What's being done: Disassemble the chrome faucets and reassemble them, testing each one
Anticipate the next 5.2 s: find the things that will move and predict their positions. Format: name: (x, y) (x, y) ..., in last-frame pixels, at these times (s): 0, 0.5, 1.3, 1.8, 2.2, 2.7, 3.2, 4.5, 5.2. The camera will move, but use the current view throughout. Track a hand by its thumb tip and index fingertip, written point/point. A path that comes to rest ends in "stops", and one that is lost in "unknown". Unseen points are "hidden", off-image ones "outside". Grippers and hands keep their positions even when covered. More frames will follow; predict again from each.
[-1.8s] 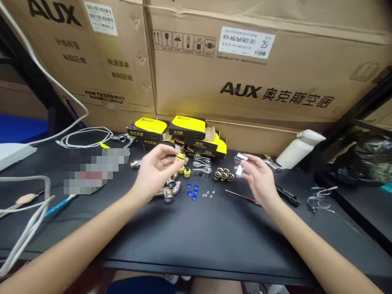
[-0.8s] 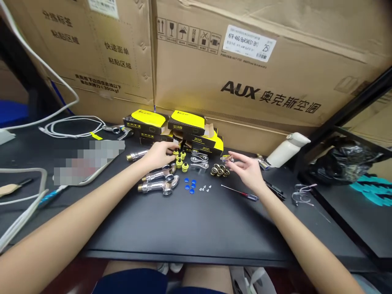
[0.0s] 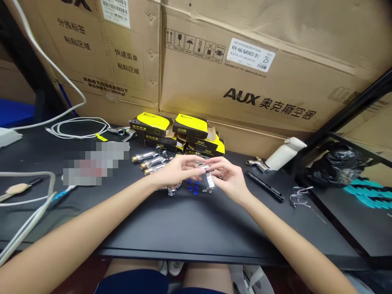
chrome lever handle: (208, 176) (204, 170) stops
chrome faucet body: (258, 164) (258, 164) (257, 162) (256, 143) (199, 177) (199, 177) (201, 179) (201, 180) (202, 182)
black utility knife: (265, 186) (265, 186) (265, 186) (265, 186) (265, 186) (261, 177) (236, 193) (243, 197) (242, 194)
chrome lever handle with yellow cartridge: hidden hidden hidden (270, 156) (220, 174) stops
brass faucet nozzle: hidden hidden hidden (254, 127) (187, 155) (192, 160) (193, 162) stops
left hand: (207, 172)/(210, 165) (199, 160)/(196, 154) (193, 155)/(193, 156) (198, 154)/(198, 150) (215, 169)/(214, 173) (215, 176)/(210, 171) (215, 179)/(213, 177) (216, 179)/(219, 177) (217, 177)/(224, 176)
right hand: (209, 177)/(207, 171) (210, 176)/(207, 177) (256, 157)/(258, 154) (258, 152)/(261, 142) (232, 183)/(234, 163) (252, 172)/(256, 171) (231, 203)/(229, 180) (232, 196)/(224, 181) (230, 190)/(228, 180)

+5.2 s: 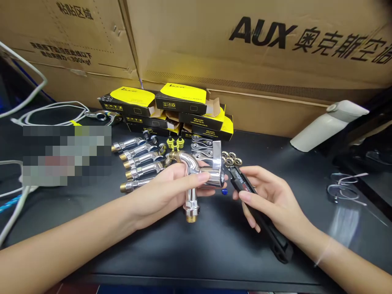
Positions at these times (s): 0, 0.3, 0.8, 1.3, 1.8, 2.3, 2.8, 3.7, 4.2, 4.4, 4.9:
chrome faucet body: (192, 181) (191, 185) (189, 191) (186, 187) (185, 187) (179, 176) (197, 195) (192, 186) (192, 183) stops
black utility knife: (260, 214) (289, 165) (283, 167) (285, 169) stops
blue handle cap: (225, 192) (225, 192) (224, 193) (223, 195) (214, 203) hidden hidden hidden hidden hidden hidden
chrome lever handle with yellow cartridge: (215, 173) (217, 178) (215, 187) (211, 182) (210, 182) (202, 166) (234, 188) (222, 196) (219, 191) (218, 184) (220, 188)
brass faucet nozzle: (175, 156) (174, 157) hidden hidden hidden hidden (190, 198) (189, 154) (187, 154) (183, 152) (182, 151)
left hand: (213, 176)/(227, 174) (212, 181)/(217, 174) (206, 184)/(210, 192) (200, 175)/(206, 179) (195, 174)/(203, 177) (185, 168)/(196, 161) (215, 207)/(228, 192) (220, 178)/(209, 194) (219, 175)/(209, 189) (212, 169)/(206, 181) (214, 173)/(209, 179)
right hand: (238, 195)/(235, 175) (272, 146)/(275, 142) (271, 149)/(268, 150) (230, 199)/(219, 196) (222, 204)/(214, 201) (194, 200)/(189, 201) (244, 172)/(223, 205) (233, 192)/(227, 194) (222, 232)/(220, 246) (222, 229)/(212, 233) (237, 215)/(214, 211)

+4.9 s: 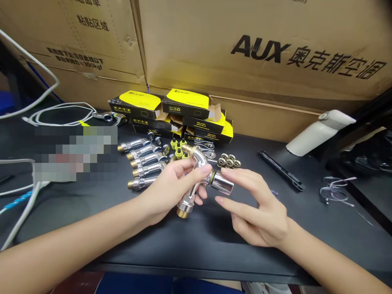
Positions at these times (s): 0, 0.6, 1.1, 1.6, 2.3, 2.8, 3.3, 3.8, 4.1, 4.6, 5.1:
chrome faucet body: (196, 178) (195, 175) (161, 139) (179, 159) (191, 175) (183, 153) (202, 166) (190, 161) (191, 161) (215, 190) (204, 195)
chrome lever handle with yellow cartridge: (222, 185) (226, 187) (220, 164) (237, 167) (230, 206) (226, 209) (241, 238) (238, 240) (230, 196) hidden hidden
brass faucet nozzle: (189, 150) (185, 148) (139, 117) (179, 133) (182, 134) (184, 134) (217, 186) (208, 161) (213, 160) (223, 170) (235, 182)
left hand: (217, 171)/(212, 176) (218, 170)/(210, 173) (170, 117)/(168, 133) (192, 146)/(201, 154) (215, 183)/(208, 174) (205, 156)/(201, 147) (197, 177)/(214, 160) (201, 162)/(205, 149) (211, 167)/(209, 151) (223, 204)/(230, 184) (225, 187)/(220, 177)
right hand: (236, 209)/(217, 204) (230, 200)/(225, 180) (220, 167)/(220, 158) (239, 156)/(235, 159) (218, 192)/(208, 179) (218, 202)/(213, 203) (211, 201)/(215, 200) (243, 259)/(236, 227) (233, 205)/(230, 189) (235, 170)/(239, 204) (235, 174)/(228, 182)

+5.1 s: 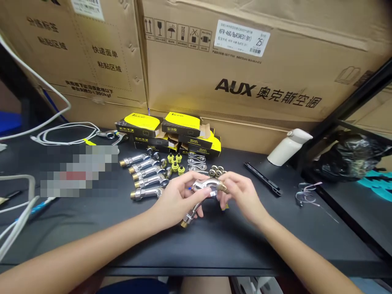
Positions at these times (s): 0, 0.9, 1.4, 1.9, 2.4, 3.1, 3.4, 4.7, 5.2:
chrome faucet body: (197, 198) (189, 187) (162, 169) (166, 211) (159, 205) (155, 199) (154, 200) (133, 199) (133, 199)
chrome lever handle with yellow cartridge: hidden (221, 197) (221, 197) (221, 197) (221, 197) (221, 197) (221, 197) (222, 199) (199, 173)
brass faucet nozzle: (221, 187) (235, 165) (236, 161) (235, 161) (231, 164) (227, 168) stops
left hand: (213, 190)/(210, 184) (203, 173)/(202, 174) (165, 171)/(175, 164) (164, 222)/(170, 207) (160, 218)/(160, 205) (152, 209)/(152, 200) (150, 209)/(147, 200) (166, 209)/(166, 192) (207, 181)/(208, 170)
right hand: (221, 181)/(217, 188) (232, 171)/(235, 160) (233, 163)/(234, 157) (231, 165)/(232, 158) unknown

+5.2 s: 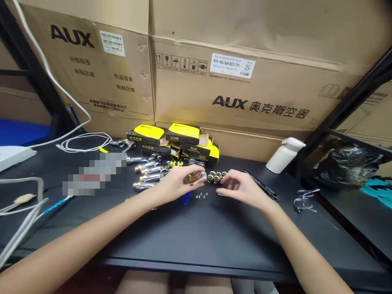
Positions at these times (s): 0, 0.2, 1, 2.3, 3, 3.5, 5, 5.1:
small red and blue screwdriver: hidden (245, 203) (216, 198) (208, 207) (210, 203) (211, 204) (213, 203) (221, 198)
chrome lever handle with yellow cartridge: (197, 176) (188, 178) (193, 192) (194, 198) (194, 196) (195, 196) (193, 183) (191, 182)
small silver screw: hidden hidden (196, 189) hidden hidden hidden (194, 183) (191, 182)
left hand: (204, 183)/(205, 173) (190, 185)/(197, 175) (192, 196)/(196, 183) (196, 194)/(193, 203) (195, 186)/(190, 203) (196, 186)/(189, 203) (189, 169)/(197, 190) (188, 169)/(196, 189)
right hand: (217, 192)/(221, 186) (230, 200)/(234, 201) (215, 200)/(211, 197) (209, 210)/(204, 215) (213, 206)/(207, 203) (214, 204)/(213, 208) (213, 202)/(213, 208) (216, 197)/(217, 201)

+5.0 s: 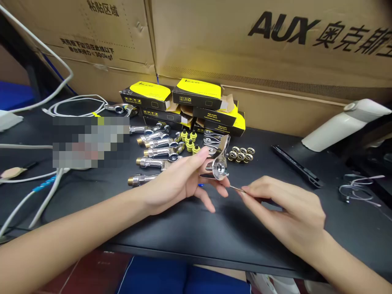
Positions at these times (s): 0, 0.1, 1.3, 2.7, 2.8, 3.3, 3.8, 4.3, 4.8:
small red and blue screwdriver: (242, 191) (252, 185) hidden hidden hidden hidden (293, 202) stops
chrome lever handle with yellow cartridge: (217, 167) (214, 165) (225, 183) (227, 190) (228, 190) (207, 152) (206, 151) (213, 154) (232, 177)
small silver screw: (220, 169) (216, 168) (227, 188) (236, 202) (236, 202) (233, 176) (222, 181) (224, 183) hidden
left hand: (213, 146)/(225, 179) (212, 145)/(225, 177) (224, 159)/(238, 200) (230, 172)/(242, 202) (230, 172)/(243, 202) (201, 143)/(201, 164) (205, 144)/(204, 163) (214, 159)/(215, 157) (224, 179)/(230, 167)
right hand: (245, 193)/(247, 202) (249, 186)/(251, 193) (238, 204)/(229, 195) (236, 207)/(239, 206) (235, 207)/(236, 202) (241, 177)/(237, 181) (229, 185)/(222, 189) (234, 181)/(230, 173) (237, 181)/(230, 167)

